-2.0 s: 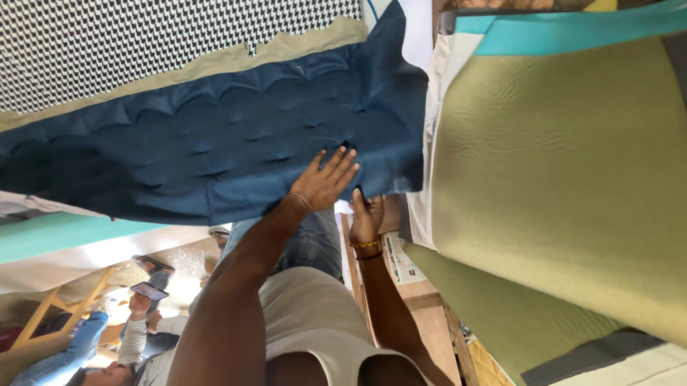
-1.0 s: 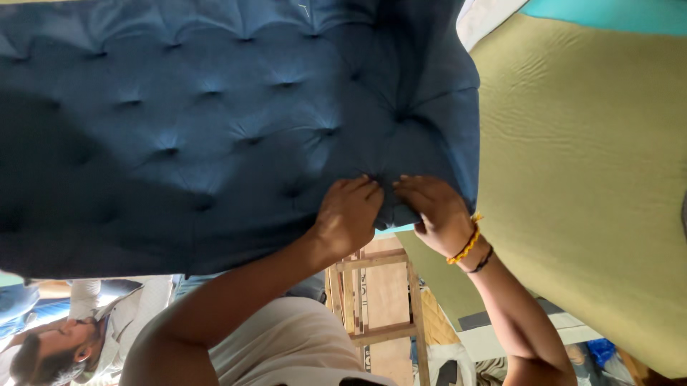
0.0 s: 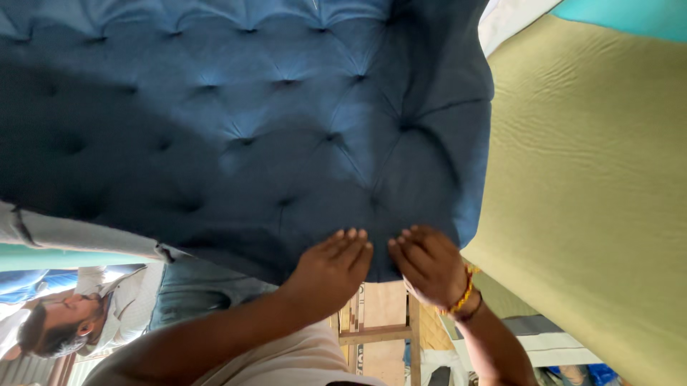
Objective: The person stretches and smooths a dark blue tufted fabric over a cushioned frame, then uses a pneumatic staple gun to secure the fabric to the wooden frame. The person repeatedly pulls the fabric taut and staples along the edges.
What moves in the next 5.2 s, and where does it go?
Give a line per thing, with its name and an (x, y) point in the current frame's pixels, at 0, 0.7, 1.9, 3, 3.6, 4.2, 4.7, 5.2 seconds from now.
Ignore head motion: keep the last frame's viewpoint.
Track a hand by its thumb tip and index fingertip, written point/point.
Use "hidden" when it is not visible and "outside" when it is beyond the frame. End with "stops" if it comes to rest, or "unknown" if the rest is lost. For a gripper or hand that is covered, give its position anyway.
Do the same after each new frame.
dark blue tufted fabric: (247, 137) (254, 138) (246, 137) (247, 136) (245, 136) (250, 136) (263, 145) (265, 149)
left hand: (356, 270)/(365, 246) (358, 274)/(366, 244) (326, 207)/(342, 175) (306, 249)/(319, 212) (337, 171)/(339, 167) (334, 146)/(333, 144) (364, 194)/(383, 161) (358, 206)/(380, 178)
right hand: (399, 261)/(389, 242) (498, 174)/(515, 183) (356, 238)/(357, 228) (342, 129)/(344, 97) (389, 163)/(381, 145) (379, 182)/(355, 160) (383, 301)/(378, 287) (373, 293)/(366, 312)

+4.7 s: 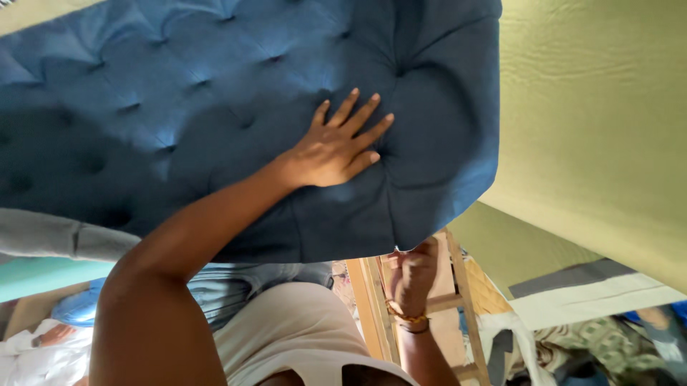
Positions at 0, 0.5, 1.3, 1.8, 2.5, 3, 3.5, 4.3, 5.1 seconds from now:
dark blue tufted fabric: (258, 127) (259, 130) (255, 135) (252, 134) (247, 131) (245, 127) (249, 126) (241, 124) (287, 117)
left hand: (373, 158)/(386, 118) (368, 171)/(386, 137) (377, 232)/(386, 205) (395, 246)/(400, 226) (399, 248)/(403, 229) (400, 245)/(401, 221) (396, 239)/(398, 219) (373, 247)/(382, 227) (384, 198)/(385, 155)
right hand: (414, 264)/(407, 251) (402, 258)/(399, 279) (413, 241)/(431, 224) (408, 220)/(401, 205) (444, 189)/(435, 180) (461, 199)/(457, 189) (407, 208)/(408, 196) (384, 192)/(389, 181) (359, 166)/(358, 160)

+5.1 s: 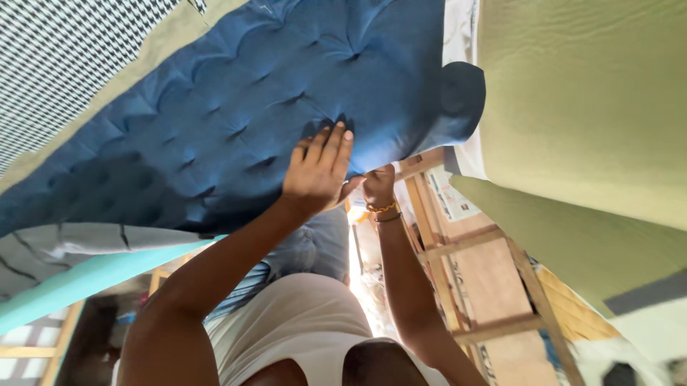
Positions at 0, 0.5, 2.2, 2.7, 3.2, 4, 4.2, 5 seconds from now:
dark blue tufted fabric: (268, 118) (343, 122) (237, 13) (275, 25) (369, 98) (373, 100) (376, 96) (355, 117)
teal pneumatic staple gun with air hose: hidden hidden (365, 41) (369, 53) (368, 154) (334, 175) (334, 173) (348, 154)
left hand: (362, 176)/(347, 130) (341, 124)/(329, 94) (242, 175)/(193, 173) (265, 169)/(225, 163) (332, 149)/(324, 141) (335, 150)/(327, 140) (335, 150)/(327, 139) (353, 162)/(337, 130)
right hand: (357, 160)/(355, 154) (336, 144)/(338, 142) (356, 49)/(374, 42) (361, 71)/(372, 58) (354, 163)/(365, 158) (327, 174)/(340, 159) (326, 173)/(340, 157) (323, 170)/(343, 162)

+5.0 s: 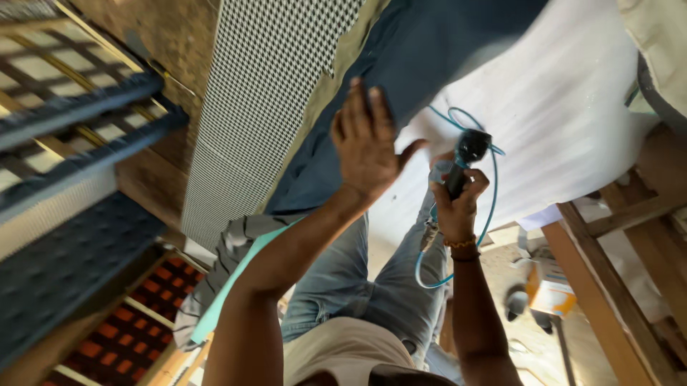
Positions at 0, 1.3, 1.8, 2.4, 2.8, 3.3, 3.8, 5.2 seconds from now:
dark blue tufted fabric: (403, 75) (337, 144) (333, 144) (335, 161) (356, 159) (343, 148) (342, 137) (376, 136)
teal pneumatic staple gun with air hose: (464, 163) (402, 246) (425, 252) (416, 256) (429, 243) (419, 241) (402, 231) (416, 191)
left hand: (428, 143)/(375, 88) (383, 180)/(391, 135) (341, 227)/(347, 201) (354, 285)/(351, 279) (372, 289)/(376, 289) (382, 139)/(388, 101) (394, 201)/(379, 163) (362, 170)/(350, 156)
right hand: (431, 185)/(459, 173) (419, 219)/(416, 212) (438, 229)/(435, 222) (430, 234)/(417, 227) (436, 217)/(436, 208) (428, 215)/(431, 203) (407, 197)/(403, 190) (413, 210)/(430, 194)

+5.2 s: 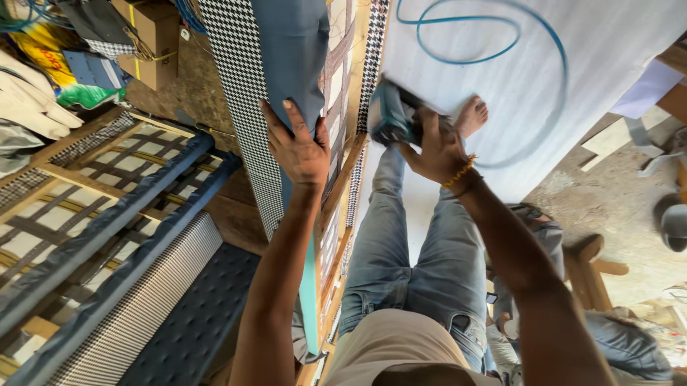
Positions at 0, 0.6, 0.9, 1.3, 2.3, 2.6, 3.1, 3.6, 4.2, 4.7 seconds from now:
dark blue tufted fabric: (292, 64) (292, 67) (293, 69) (294, 68) (331, 145) (323, 140) (338, 149) (345, 152) (336, 153) (323, 150)
teal pneumatic staple gun with air hose: (399, 116) (363, 145) (363, 143) (366, 137) (363, 179) (379, 208) (400, 181) (414, 214) (400, 211) (386, 192)
left hand: (323, 117)/(286, 101) (325, 116)/(283, 102) (325, 122)/(283, 101) (327, 122)/(285, 100) (342, 238)/(337, 238) (346, 234)/(345, 227) (355, 156)/(353, 124) (351, 215)/(343, 187) (331, 165)/(334, 151) (346, 184)/(318, 150)
right hand: (408, 139)/(414, 111) (374, 157)/(366, 130) (373, 153)/(365, 128) (375, 143)/(370, 121) (345, 193)/(351, 193) (371, 193)/(375, 203) (394, 206)/(387, 199) (420, 183)/(412, 179) (403, 176)/(397, 169) (379, 180)/(376, 175)

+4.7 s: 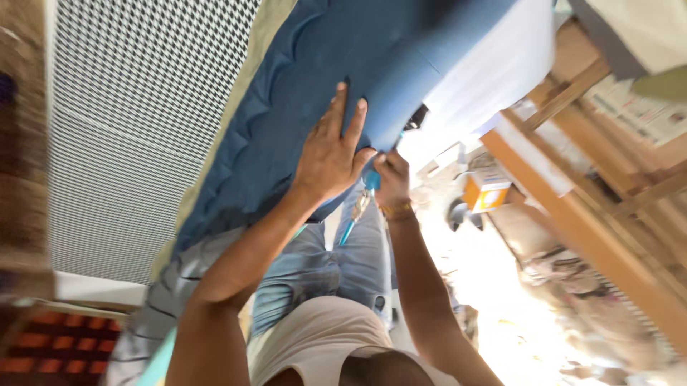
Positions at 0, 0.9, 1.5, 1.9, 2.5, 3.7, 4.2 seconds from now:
dark blue tufted fabric: (327, 102) (371, 73) (343, 64) (330, 66) (331, 66) (298, 129) (274, 155)
teal pneumatic staple gun with air hose: (381, 166) (339, 95) (367, 149) (350, 158) (341, 156) (340, 183) (354, 187)
left hand: (374, 148)/(360, 98) (359, 128)/(364, 99) (336, 121)/(340, 99) (324, 122)/(332, 99) (325, 121)/(337, 101) (281, 234)/(260, 210) (296, 259)/(296, 255)
right hand: (374, 152)/(370, 147) (315, 123)/(310, 114) (371, 165)/(384, 142) (356, 169)/(360, 148) (350, 163)/(350, 144) (315, 203)/(317, 199) (328, 204)/(326, 192)

